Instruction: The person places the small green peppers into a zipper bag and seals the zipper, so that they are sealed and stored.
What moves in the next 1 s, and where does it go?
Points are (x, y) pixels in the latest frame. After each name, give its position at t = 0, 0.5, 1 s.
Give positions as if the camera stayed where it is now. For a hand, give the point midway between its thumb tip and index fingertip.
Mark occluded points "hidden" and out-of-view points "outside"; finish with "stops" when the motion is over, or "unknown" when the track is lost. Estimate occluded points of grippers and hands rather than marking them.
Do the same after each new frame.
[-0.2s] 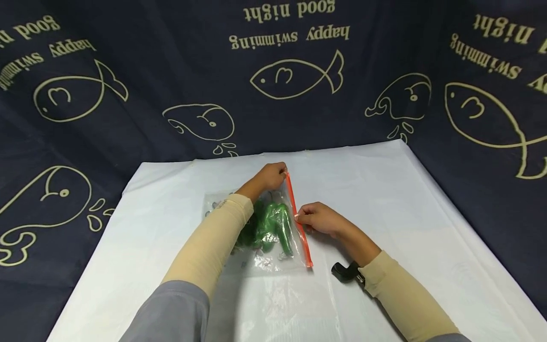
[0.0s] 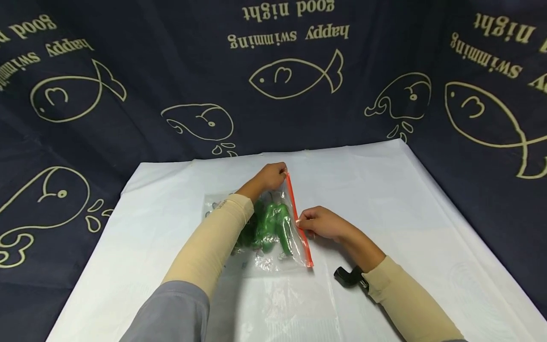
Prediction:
right hand: (302, 229) (306, 243) (313, 255)

